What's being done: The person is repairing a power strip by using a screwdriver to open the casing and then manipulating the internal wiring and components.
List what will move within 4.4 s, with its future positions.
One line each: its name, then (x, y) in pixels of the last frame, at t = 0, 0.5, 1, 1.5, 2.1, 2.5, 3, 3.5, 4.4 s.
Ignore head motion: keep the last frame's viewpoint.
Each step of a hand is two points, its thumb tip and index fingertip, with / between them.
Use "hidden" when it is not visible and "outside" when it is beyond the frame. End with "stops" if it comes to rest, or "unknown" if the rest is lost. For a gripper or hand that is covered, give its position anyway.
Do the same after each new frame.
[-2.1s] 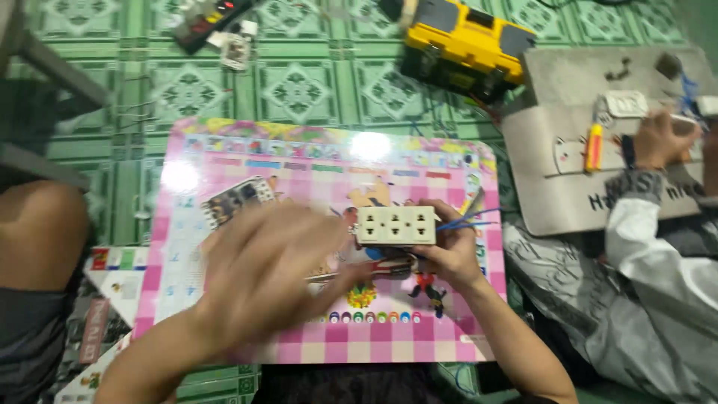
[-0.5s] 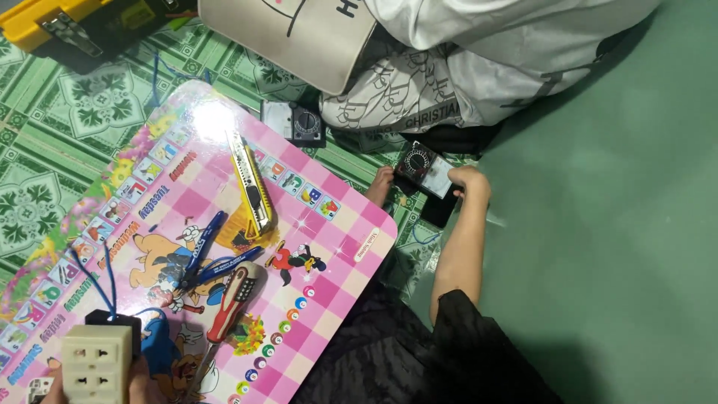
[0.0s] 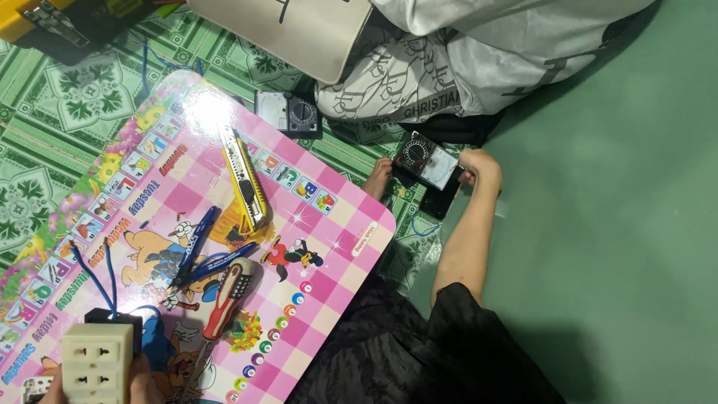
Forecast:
cream three-outlet power strip cover: hidden (104, 369) (109, 336) (113, 350) (144, 340) (137, 334) (143, 320) (141, 324) (123, 325)
black power strip base with blue wires: hidden (122, 323) (148, 330) (99, 337) (128, 318) (121, 314) (116, 309) (118, 316) (99, 311)
right hand: (470, 159)/(465, 169) (476, 152)/(470, 161) (352, 158)/(335, 167) (172, 324)/(104, 290) (191, 302)/(129, 318) (189, 325)/(121, 302) (197, 307)/(139, 271) (194, 307)/(134, 271) (178, 310)/(108, 273)

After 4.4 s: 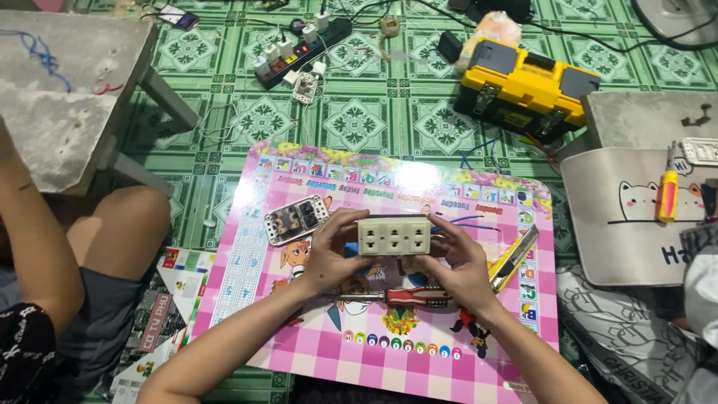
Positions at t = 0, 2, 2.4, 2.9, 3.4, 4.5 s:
cream three-outlet power strip cover: (394, 236) hidden hidden hidden (418, 223) (385, 222)
black power strip base with blue wires: (398, 218) hidden hidden hidden (394, 217) (371, 209)
left hand: (383, 255)/(369, 209) (382, 225)/(389, 216) (388, 222)/(393, 205) (390, 218)/(394, 202) (377, 218)/(379, 201) (345, 213)/(352, 193)

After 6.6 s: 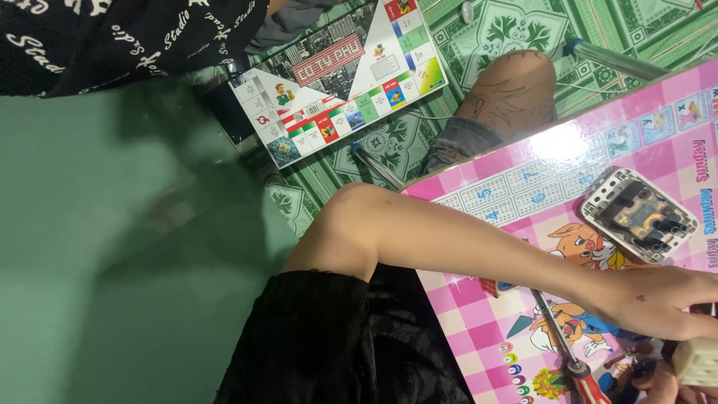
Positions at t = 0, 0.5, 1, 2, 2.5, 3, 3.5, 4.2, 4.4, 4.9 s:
cream three-outlet power strip cover: (698, 364) (694, 364) outside outside outside outside (701, 346) outside outside outside
black power strip base with blue wires: hidden (695, 325) (704, 327) outside outside outside (696, 328) outside outside outside
left hand: (717, 330)/outside (705, 363)/outside (712, 359)/outside outside (716, 365)/outside (713, 357)/outside (635, 311)/(714, 292) (689, 337)/outside (703, 339)/outside outside

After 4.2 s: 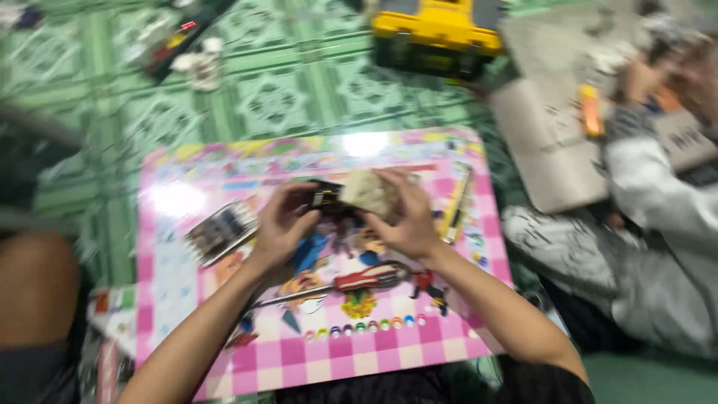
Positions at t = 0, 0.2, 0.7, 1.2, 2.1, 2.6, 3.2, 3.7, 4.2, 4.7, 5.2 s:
cream three-outlet power strip cover: (369, 193) (372, 194) (360, 195) (361, 195) (357, 203) (355, 205) (355, 206) (356, 207) (356, 202) (359, 199) (353, 209)
black power strip base with blue wires: (330, 198) (334, 198) (321, 197) (326, 199) (323, 207) stops
left hand: (325, 214)/(317, 186) (319, 212)/(321, 191) (302, 198)/(307, 186) (308, 198)/(305, 190) (303, 203)/(298, 193) (306, 204)/(304, 198) (308, 205)/(309, 196) (309, 206)/(310, 200) (311, 210)/(311, 196) (315, 220)/(306, 186) (343, 227)/(324, 187)
right hand: (362, 213)/(374, 171) (362, 212)/(371, 173) (358, 217)/(361, 178) (356, 217)/(360, 176) (360, 222)/(361, 185) (358, 223)/(359, 187) (358, 225)/(359, 189) (358, 224)/(360, 189) (357, 223)/(360, 182) (361, 222)/(362, 177) (350, 229)/(353, 189)

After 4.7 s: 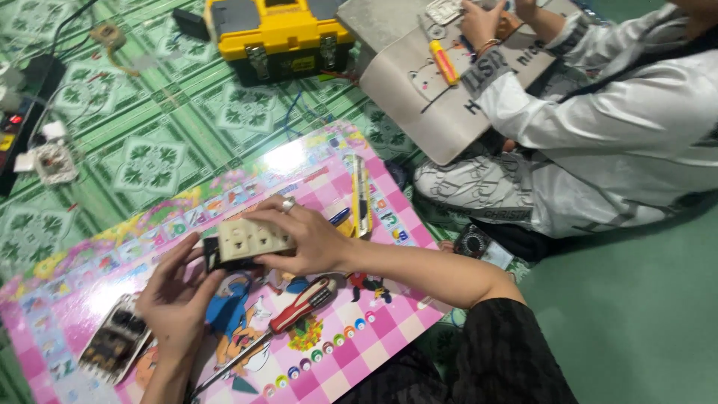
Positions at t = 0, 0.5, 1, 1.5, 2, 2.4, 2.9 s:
cream three-outlet power strip cover: (254, 238) (248, 252) (251, 258) (252, 259) (254, 256) (257, 242) (249, 254)
left hand: (218, 276)/(192, 245) (243, 276)/(205, 243) (243, 282)/(211, 248) stops
right hand: (266, 260)/(247, 215) (255, 273)/(239, 233) (262, 273)/(239, 240) (261, 274)/(240, 241) (262, 272)/(243, 237) (263, 262)/(248, 223) (257, 270)/(236, 233)

